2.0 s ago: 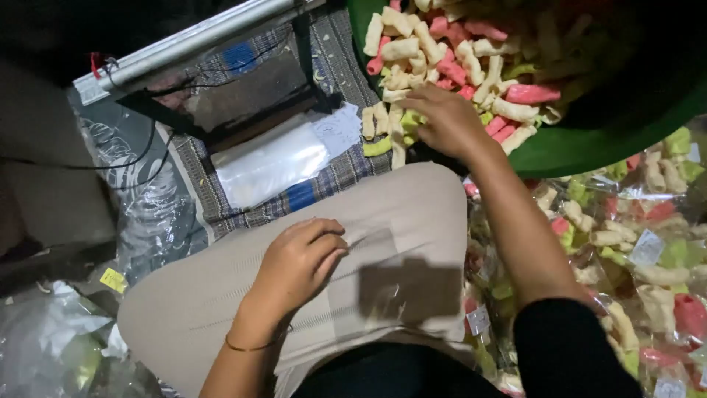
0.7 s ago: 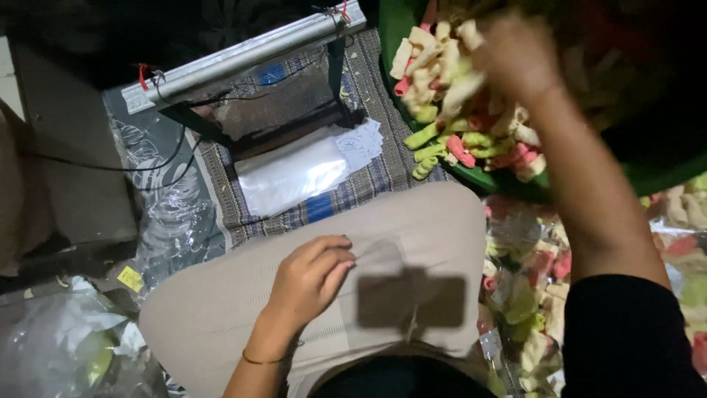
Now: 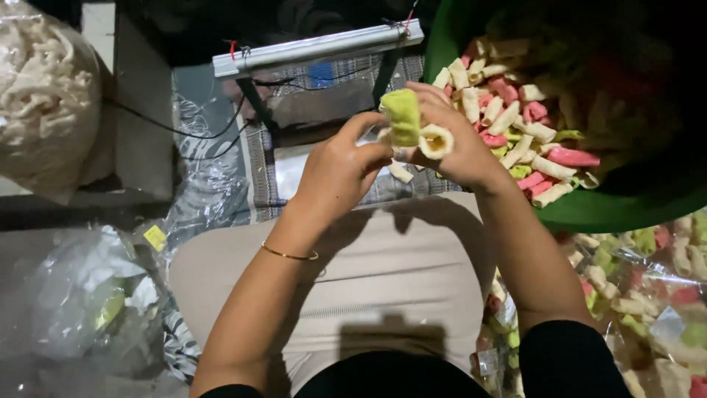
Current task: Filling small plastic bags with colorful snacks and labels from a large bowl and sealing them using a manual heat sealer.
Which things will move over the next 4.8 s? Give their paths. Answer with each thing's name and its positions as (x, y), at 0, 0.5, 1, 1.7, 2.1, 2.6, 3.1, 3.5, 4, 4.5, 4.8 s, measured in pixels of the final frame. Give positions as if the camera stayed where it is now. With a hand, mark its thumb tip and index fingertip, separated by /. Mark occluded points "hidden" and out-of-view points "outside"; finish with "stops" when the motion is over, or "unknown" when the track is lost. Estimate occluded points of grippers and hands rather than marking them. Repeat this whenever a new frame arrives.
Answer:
small clear plastic bag: (389, 149) (400, 162) (389, 171) (377, 168) (361, 188) (360, 243) (380, 283) (347, 234) (382, 211) (393, 254) (406, 269)
handful of cream and green snacks: (415, 126) (420, 149) (394, 164) (390, 136) (375, 149) (360, 256) (377, 287) (354, 254) (369, 229) (379, 270) (398, 277)
green tube snacks: hidden hidden hidden hidden hidden (448, 159) (448, 159) (442, 153) (431, 131) (402, 258) (406, 267)
left hand: (383, 159)/(389, 159) (387, 174)/(393, 173) (390, 174)/(395, 162) (369, 170)/(375, 168) (363, 173)/(375, 174) (373, 215)/(378, 210) (377, 312)/(389, 261) (345, 267)/(340, 199) (377, 256)/(367, 187) (388, 293)/(398, 222) (402, 306)/(421, 243)
right hand: (395, 165)/(391, 119) (440, 170)/(429, 154) (420, 167)/(388, 156) (426, 147)/(421, 113) (409, 120)/(385, 73) (374, 237)/(381, 224) (440, 194)/(427, 195) (444, 164)/(442, 162) (447, 126)/(448, 101) (414, 246)/(418, 231) (486, 160)/(458, 170)

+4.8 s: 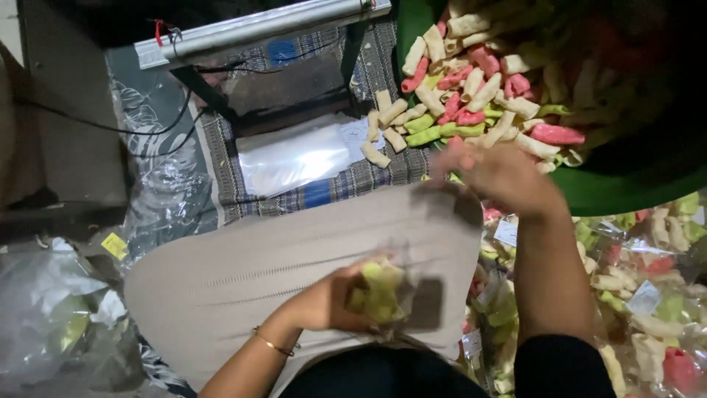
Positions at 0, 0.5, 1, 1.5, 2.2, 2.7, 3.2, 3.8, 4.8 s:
small clear plastic bag: (381, 287) (279, 158) (207, 150) (184, 144) (281, 167) (309, 203) (293, 230) (290, 197) (278, 141)
handful of cream and green snacks: (373, 296) (303, 194) (239, 179) (216, 175) (271, 198) (294, 208) (285, 219) (273, 190) (270, 158)
green tube snacks: (382, 282) (271, 158) (190, 146) (177, 149) (280, 180) (315, 197) (302, 231) (302, 191) (294, 130)
white paper label: hidden hidden hidden hidden (309, 99) (340, 211) (310, 198) (268, 179) (275, 175)
left hand: (378, 331)/(397, 255) (262, 173)/(278, 117) (176, 174)/(203, 114) (187, 177)/(188, 110) (291, 213)/(278, 144) (311, 214)/(305, 164) (261, 263)/(264, 187) (259, 211)/(272, 220) (235, 113)/(233, 115)
right hand: (464, 164)/(434, 170) (435, 122)/(429, 86) (337, 136)/(332, 129) (350, 133)/(347, 128) (332, 92)/(320, 88) (338, 207)/(340, 201) (339, 210)/(330, 204) (341, 191)/(344, 208) (315, 89)/(325, 98)

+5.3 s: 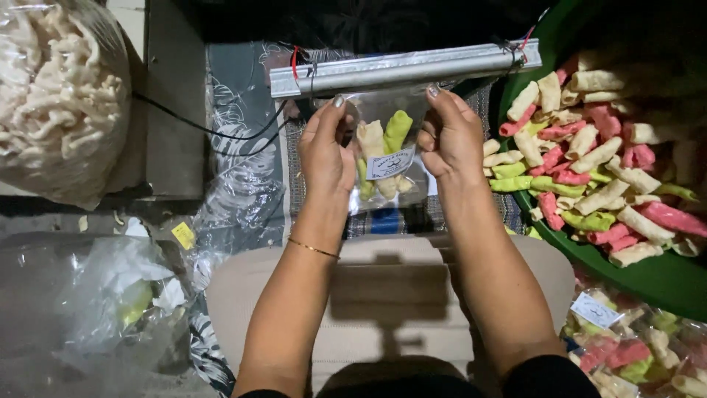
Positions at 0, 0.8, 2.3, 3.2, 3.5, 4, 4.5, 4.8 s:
small clear plastic bag: (387, 146) (386, 143) outside (427, 229) (407, 181) (411, 278) (429, 317) (443, 318)
handful of cream and green snacks: (376, 160) (374, 154) outside hidden hidden hidden hidden hidden
green tube snacks: (398, 130) (397, 123) outside hidden hidden hidden hidden hidden
left hand: (342, 105)/(340, 106) (341, 98)/(340, 99) outside (384, 183)/(381, 181) (400, 174)/(400, 176) (404, 275)/(415, 278) (427, 311)/(431, 308) (446, 353)/(460, 366)
right hand: (428, 92)/(432, 96) (429, 81)/(432, 88) outside (564, 317)/(539, 319) (495, 314)/(551, 288) (418, 387)/(432, 356) (436, 335)/(444, 326) (454, 339)/(458, 334)

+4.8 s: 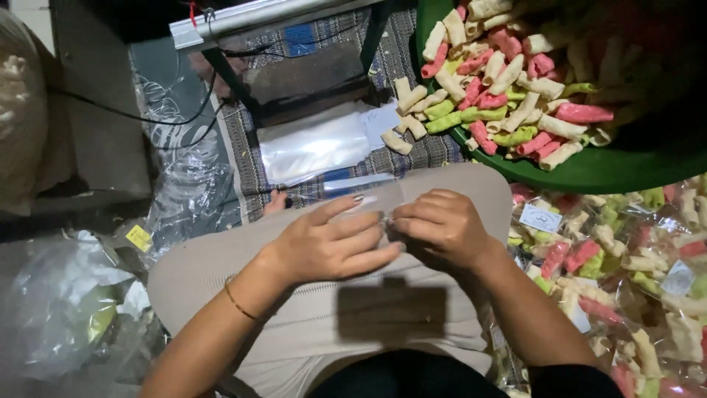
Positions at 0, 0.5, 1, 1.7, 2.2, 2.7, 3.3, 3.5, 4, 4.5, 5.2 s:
small clear plastic bag: (376, 210) (306, 148) (307, 137) (311, 146) (314, 146) (315, 149) (329, 161) (324, 165) (325, 160) (319, 161) (304, 163)
handful of cream tube snacks: (412, 102) (406, 100) (404, 93) (398, 108) (398, 108) (409, 120) (351, 100) (329, 140) (328, 145) (321, 159) (312, 177)
left hand: (384, 242)/(394, 243) (299, 155)/(295, 156) (299, 148)/(298, 143) (300, 155)/(302, 149) (302, 154)/(305, 152) (305, 152)/(308, 143) (314, 175)/(323, 171) (314, 177)/(322, 173) (322, 174)/(326, 170) (321, 171)/(327, 164) (311, 165)/(294, 113)
right hand: (390, 228)/(396, 227) (407, 122)/(401, 111) (381, 116)/(379, 110) (381, 123)/(393, 100) (386, 126)/(391, 102) (397, 122)/(393, 105) (346, 120)/(340, 73) (328, 159)/(312, 127) (314, 137)/(311, 118) (313, 139)/(312, 131) (322, 153)/(321, 151)

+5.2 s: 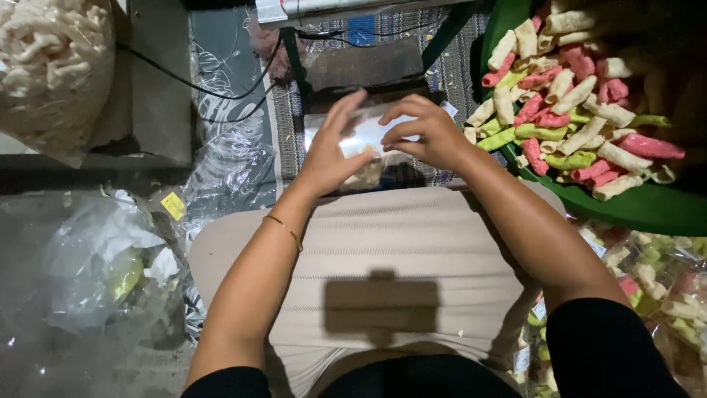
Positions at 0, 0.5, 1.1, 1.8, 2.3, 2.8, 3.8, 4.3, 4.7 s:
small clear plastic bag: (367, 153) (370, 121) (378, 140) (391, 138) (394, 146) (395, 146) (392, 160) (384, 143) (373, 141)
handful of cream tube snacks: (365, 168) (366, 138) (379, 151) (382, 153) (389, 155) (394, 161) (400, 166) (393, 156) (382, 152)
green tube snack: hidden hidden hidden (570, 41) (434, 92) (397, 127) (381, 161) (371, 146) (360, 145)
pink tube snack: hidden hidden hidden hidden hidden hidden hidden (542, 106) (538, 121)
left hand: (375, 155)/(369, 100) (363, 163)/(364, 125) (373, 172)/(371, 118) (375, 177)/(378, 111) (370, 178)/(381, 111) (374, 168)/(382, 139) (383, 184)/(394, 146) (380, 173)/(382, 130) (372, 168)/(370, 120)
right hand: (385, 145)/(385, 142) (460, 73)/(461, 49) (486, 126)/(480, 122) (595, 40)/(613, 16) (454, 88)/(462, 71) (423, 114)/(425, 112) (528, 115)/(520, 99) (531, 132)/(537, 119) (533, 115)/(535, 107)

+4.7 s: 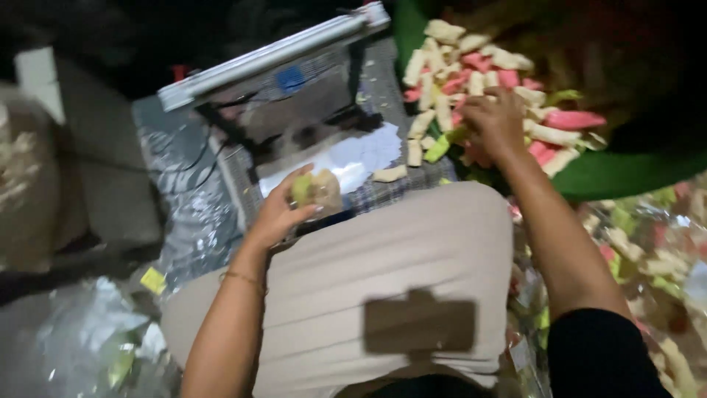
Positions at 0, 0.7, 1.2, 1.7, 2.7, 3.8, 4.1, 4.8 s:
small clear plastic bag: (315, 182) (310, 153) (303, 148) (302, 152) (322, 178) (331, 269) (346, 278) (334, 257)
handful of cream tube snacks: (326, 190) (322, 177) (315, 169) (319, 171) (331, 190) hidden hidden (338, 264)
green tube snack: (303, 189) (297, 179) (292, 174) (293, 175) (308, 193) hidden hidden (317, 261)
pink tube snack: (468, 124) (311, 149) (302, 145) (302, 142) (334, 173) (333, 265) (335, 275) (334, 248)
white paper label: hidden hidden hidden (346, 149) (340, 157) (328, 243) (325, 259) (315, 234)
left hand: (319, 208)/(307, 164) (315, 199)/(299, 158) (312, 194)/(297, 162) (312, 190)/(298, 162) (316, 209)/(313, 175) (310, 292)/(311, 246) (316, 292)/(316, 294) (309, 283)/(310, 293)
right hand: (462, 119)/(461, 112) (347, 108)/(342, 103) (338, 155)/(351, 148) (351, 159)/(343, 144) (364, 147)/(359, 146) (374, 239)/(373, 234) (390, 260)/(387, 264) (395, 249)/(396, 258)

